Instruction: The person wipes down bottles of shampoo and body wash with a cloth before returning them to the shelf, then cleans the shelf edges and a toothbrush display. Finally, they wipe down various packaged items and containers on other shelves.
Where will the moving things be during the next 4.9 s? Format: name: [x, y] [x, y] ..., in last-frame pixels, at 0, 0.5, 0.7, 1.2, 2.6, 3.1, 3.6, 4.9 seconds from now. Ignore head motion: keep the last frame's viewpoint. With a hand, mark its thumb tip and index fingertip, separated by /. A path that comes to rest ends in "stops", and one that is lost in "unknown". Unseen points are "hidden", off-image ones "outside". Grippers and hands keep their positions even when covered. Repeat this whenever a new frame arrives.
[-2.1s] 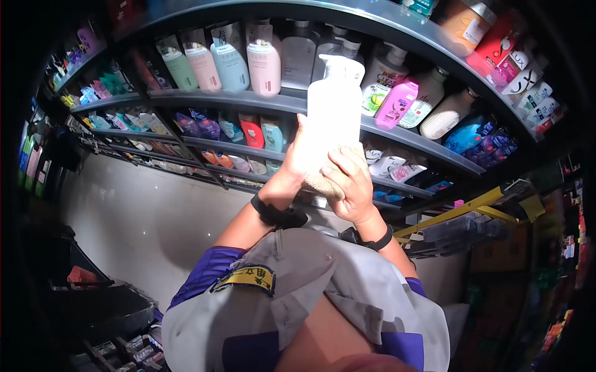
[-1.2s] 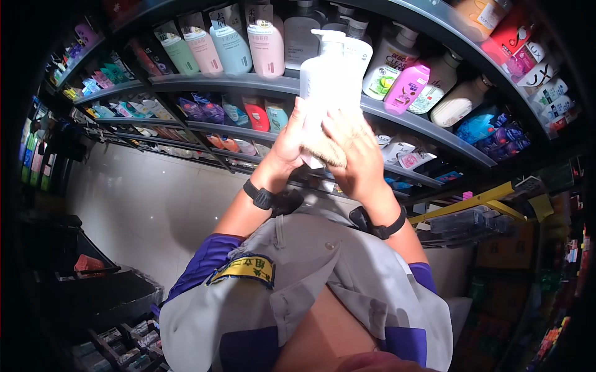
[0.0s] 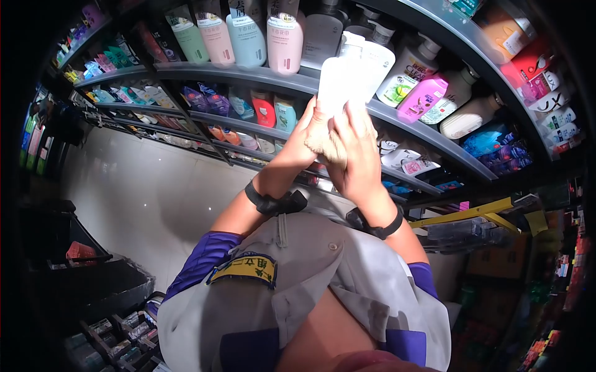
white pump bottle: [341, 93] [320, 89] [330, 90] [354, 119] [358, 141] [365, 153] [362, 155] [316, 58]
beige cleaning cloth: [323, 141] [306, 155] [317, 141] [378, 136] [356, 193] [379, 184] [383, 154] [341, 90]
left hand: [319, 98]/[336, 92] [284, 89]/[320, 95] [302, 94]/[332, 97] [348, 131]/[351, 106] [366, 163]/[355, 115] [346, 151]/[377, 131] [349, 143]/[374, 122] [307, 74]/[305, 31]
right hand: [329, 150]/[334, 114] [304, 167]/[310, 121] [320, 155]/[331, 107] [389, 109]/[369, 97] [363, 176]/[390, 136] [394, 159]/[402, 124] [398, 124]/[398, 111] [334, 83]/[344, 56]

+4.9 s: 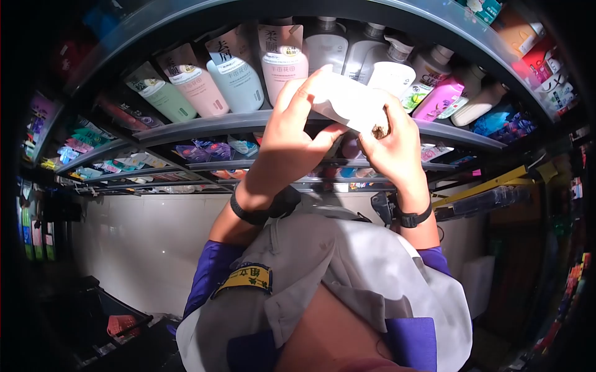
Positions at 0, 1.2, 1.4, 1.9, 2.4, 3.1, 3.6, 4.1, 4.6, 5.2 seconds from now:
white pump bottle: [346, 102] [335, 80] [339, 78] [340, 78] [343, 81] [343, 72] [343, 72] [336, 71] [335, 71] [332, 81]
beige cleaning cloth: [379, 131] [358, 100] [361, 98] [362, 94] [397, 108] [407, 110] [412, 97] [367, 92] [364, 94] [452, 119]
left hand: [342, 125]/[327, 70] [335, 94]/[313, 63] [339, 90]/[320, 58] [337, 84]/[322, 54] [329, 84]/[317, 55] [385, 75]/[381, 56] [389, 79]/[386, 65] [340, 46]/[321, 34] [346, 42]/[331, 37] [422, 98]/[429, 86]
right hand: [367, 124]/[373, 90] [349, 105]/[357, 60] [349, 101]/[363, 58] [357, 93]/[360, 56] [383, 106]/[392, 73] [402, 85]/[410, 62] [404, 88]/[413, 64] [361, 92]/[365, 54] [356, 93]/[361, 55] [442, 110]/[457, 91]

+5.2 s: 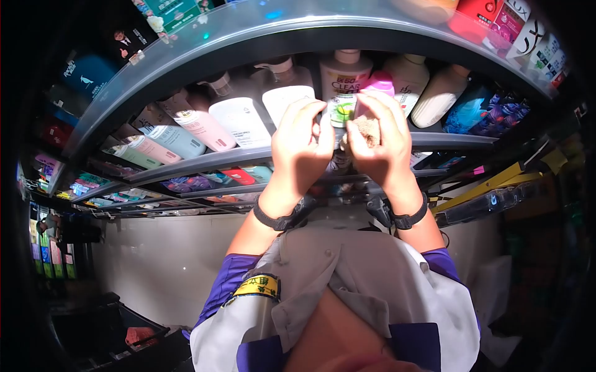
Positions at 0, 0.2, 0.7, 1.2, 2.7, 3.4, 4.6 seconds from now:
beige cleaning cloth: [366, 131] [398, 112] [410, 131] [433, 149] [455, 153] [484, 155] [471, 167]
pink shampoo bottle: [378, 88] [369, 101] [370, 108] [392, 119] [419, 152] [452, 141] [455, 114]
left hand: [323, 116]/[323, 101] [356, 113]/[353, 93] [378, 125]/[367, 101] [414, 151]/[403, 100] [436, 175]/[436, 138] [479, 151]/[473, 127] [487, 127]/[487, 114]
right hand: [354, 122]/[361, 95] [385, 107]/[399, 75] [395, 119]/[401, 85] [415, 132]/[426, 99] [475, 124]/[459, 109] [491, 140]/[492, 116] [470, 158]/[491, 138]

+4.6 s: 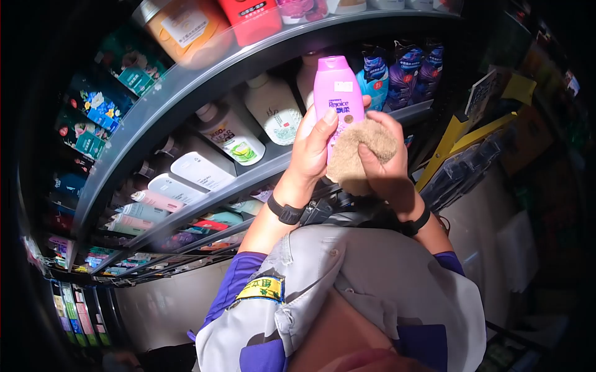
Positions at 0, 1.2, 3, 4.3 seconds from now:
beige cleaning cloth: [359, 153] [317, 172] [305, 186] [280, 159]
pink shampoo bottle: [338, 104] [274, 136] [253, 152] [250, 137]
left hand: [332, 106]/[350, 87] [261, 136]/[288, 110] [235, 136]/[248, 124] [254, 143]/[238, 125]
right hand: [355, 145]/[371, 110] [301, 165]/[303, 132] [294, 153]/[283, 147] [274, 162]/[274, 129]

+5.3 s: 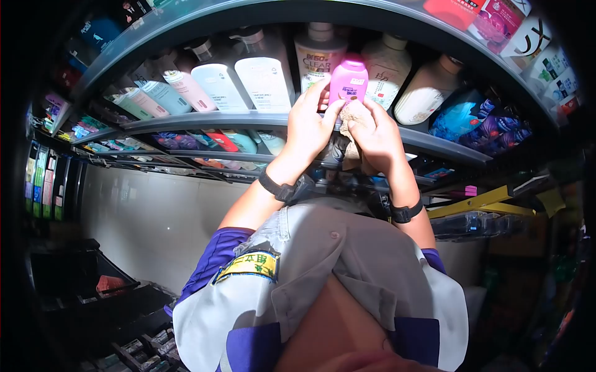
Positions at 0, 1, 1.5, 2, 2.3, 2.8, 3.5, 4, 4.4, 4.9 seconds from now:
beige cleaning cloth: [354, 126] [365, 130] [445, 116] [451, 140] [449, 151] [489, 159] [316, 130] [256, 104] [251, 113] [229, 145]
cream pump bottle with gold collar: [426, 91] [426, 91] [426, 91] [438, 89] [423, 101] [414, 111] [288, 141] [241, 125] [249, 132] [221, 129]
left hand: [341, 102]/[329, 78] [334, 103]/[326, 86] [438, 83]/[432, 55] [439, 100]/[437, 70] [435, 121]/[427, 88] [433, 147]/[425, 98] [286, 164]/[274, 131] [248, 154]/[232, 131] [256, 147]/[248, 127] [219, 140]/[217, 120]
right hand: [350, 122]/[361, 96] [364, 125]/[373, 100] [442, 101]/[455, 82] [445, 125]/[459, 85] [446, 144]/[456, 99] [495, 156]/[503, 131] [315, 117]/[317, 92] [257, 105]/[252, 75] [267, 125]/[243, 97] [237, 161]/[224, 139]

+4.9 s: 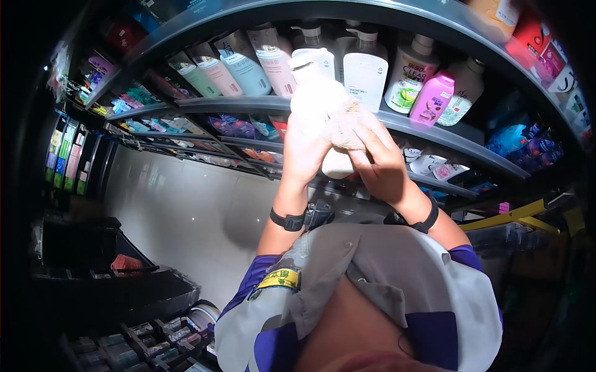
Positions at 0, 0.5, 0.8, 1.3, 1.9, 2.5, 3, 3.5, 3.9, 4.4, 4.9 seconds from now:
beige cleaning cloth: [347, 127] [380, 139] [388, 117] [380, 93] [314, 92] [344, 165] [344, 175] [348, 153] [388, 176] [503, 175] [505, 143]
cream pump bottle with gold collar: [323, 113] [342, 137] [344, 131] [357, 131] [340, 151] [292, 126] [280, 122] [290, 128] [360, 147] [503, 150] [505, 123]
left hand: [335, 122]/[332, 103] [344, 147]/[335, 107] [342, 128]/[336, 95] [327, 115]/[359, 98] [309, 114]/[332, 96] [259, 118]/[298, 93] [260, 121]/[277, 91] [295, 143]/[286, 99] [366, 167]/[368, 130] [492, 179]/[497, 124] [498, 136]/[500, 106]
right hand: [352, 145]/[344, 121] [374, 109]/[359, 96] [386, 116]/[384, 95] [378, 106]/[382, 78] [331, 123]/[310, 90] [355, 172]/[340, 153] [348, 152]/[341, 134] [356, 159]/[345, 146] [378, 175]/[387, 135] [491, 172]/[514, 138] [498, 137]/[515, 117]

